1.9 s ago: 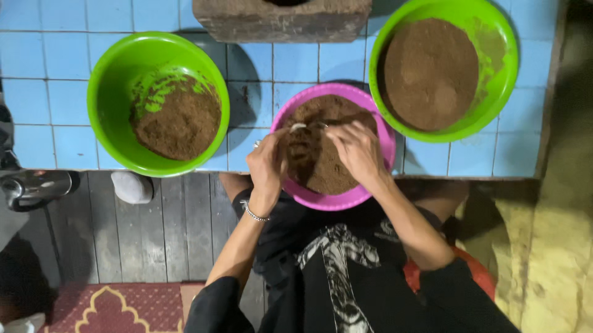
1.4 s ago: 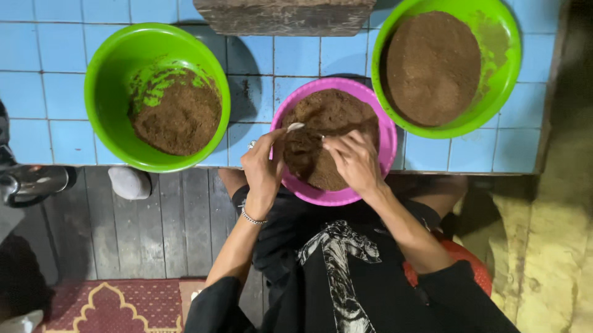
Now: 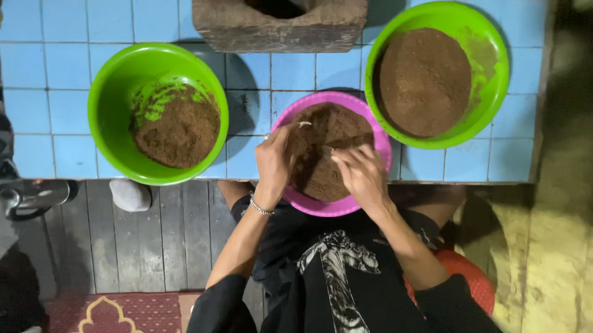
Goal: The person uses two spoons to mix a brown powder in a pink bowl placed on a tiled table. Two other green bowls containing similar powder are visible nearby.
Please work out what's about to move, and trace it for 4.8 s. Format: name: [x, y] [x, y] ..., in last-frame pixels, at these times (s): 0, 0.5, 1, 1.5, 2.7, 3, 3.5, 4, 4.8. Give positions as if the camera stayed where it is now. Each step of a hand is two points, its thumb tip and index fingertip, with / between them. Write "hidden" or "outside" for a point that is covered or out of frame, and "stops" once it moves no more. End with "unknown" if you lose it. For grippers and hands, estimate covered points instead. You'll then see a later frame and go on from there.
white plastic spoon: [301, 125] [315, 114] [319, 106] [322, 111] [324, 147] [321, 151] [317, 162] [315, 170] [310, 171]
metal spoon: [331, 150] [344, 130] [347, 118] [360, 126] [349, 163] [352, 163] [351, 161] [357, 156] [345, 169]
left hand: [291, 134]/[300, 126] [307, 138]/[311, 122] [313, 123]/[319, 113] [315, 132]/[322, 121] [316, 155]/[322, 153] [317, 158]/[317, 163] [311, 173]/[318, 171] [308, 177]/[313, 178] [301, 182]/[311, 179]
right hand: [339, 160]/[334, 156] [349, 137]/[345, 135] [350, 129]/[347, 128] [364, 136]/[358, 133] [356, 175]/[352, 172] [357, 172]/[354, 168] [356, 170]/[349, 165] [361, 165]/[356, 166] [353, 181]/[348, 181]

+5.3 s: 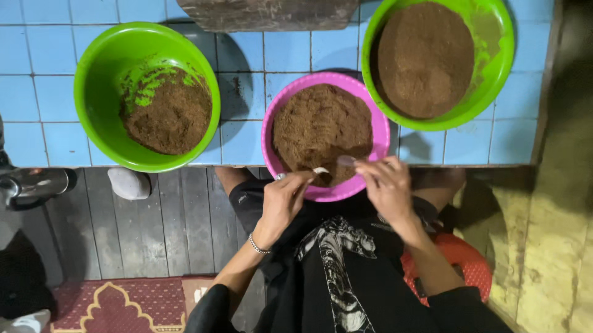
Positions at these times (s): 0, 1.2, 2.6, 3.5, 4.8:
white plastic spoon: [316, 171] [312, 159] [283, 132] [299, 132] [303, 130]
metal spoon: [356, 165] [352, 163] [316, 142] [361, 135] [339, 135]
left hand: [311, 180]/[317, 181] [304, 172]/[311, 171] [273, 146]/[281, 142] [289, 145]/[299, 143] [292, 143]/[301, 140]
right hand: [362, 170]/[357, 169] [353, 164]/[350, 162] [323, 152]/[318, 149] [365, 146]/[362, 141] [343, 145]/[339, 139]

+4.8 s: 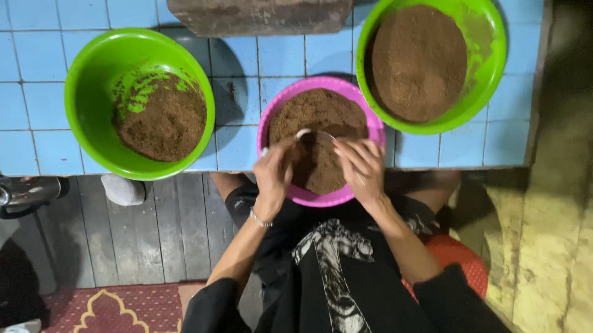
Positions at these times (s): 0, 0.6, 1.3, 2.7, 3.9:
white plastic spoon: [298, 135] [313, 140] [321, 168] [299, 140] [291, 138]
metal spoon: [335, 140] [361, 163] [365, 157] [363, 140] [341, 122]
left hand: [287, 149]/[296, 145] [307, 155]/[311, 154] [314, 176]/[317, 179] [293, 150]/[296, 146] [284, 144]/[290, 138]
right hand: [339, 149]/[335, 144] [365, 170]/[361, 165] [370, 165]/[365, 162] [359, 139]/[357, 134] [342, 131]/[338, 126]

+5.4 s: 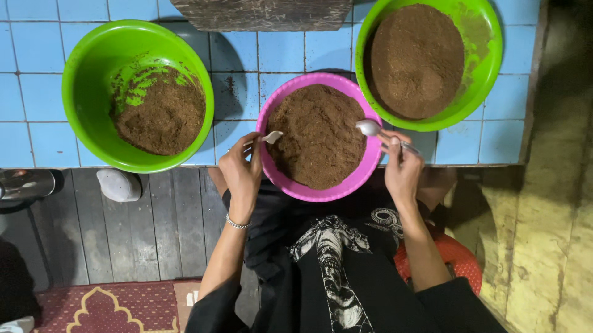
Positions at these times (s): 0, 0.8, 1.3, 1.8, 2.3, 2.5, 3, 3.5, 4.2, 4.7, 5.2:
white plastic spoon: [264, 139] [281, 142] [275, 141] [280, 138] [284, 141] [282, 142] [274, 143] stops
metal spoon: [385, 136] [354, 141] [369, 143] [379, 139] [372, 139] [370, 144] [363, 146] [371, 154] stops
left hand: [257, 139]/[260, 133] [277, 141]/[280, 135] [267, 138]/[266, 133] [270, 136]/[269, 131] [277, 138]/[277, 133] [275, 139]/[275, 135] [267, 141]/[250, 131] [286, 153]/[268, 131] [323, 157]/[315, 137] [314, 156]/[311, 141] [282, 146]/[276, 134]
right hand: [394, 139]/[384, 135] [361, 136]/[360, 129] [384, 135]/[387, 130] [384, 135]/[390, 131] [375, 141]/[393, 137] [394, 134]/[407, 139] [402, 132]/[401, 142] [367, 141]/[362, 138] [331, 154]/[327, 150] [354, 144]/[351, 158] [361, 156]/[364, 160]

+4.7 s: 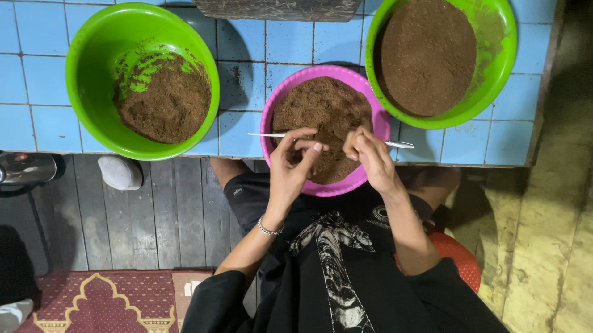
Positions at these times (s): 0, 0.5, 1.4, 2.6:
white plastic spoon: [278, 135] [278, 135] [280, 135] [291, 134]
left hand: [320, 148]/[317, 132] [287, 136]/[282, 125] [251, 131]/[250, 129] [283, 130]/[284, 125]
right hand: [360, 138]/[356, 152] [367, 150]/[370, 155] [418, 138]/[418, 131] [396, 133]/[383, 132]

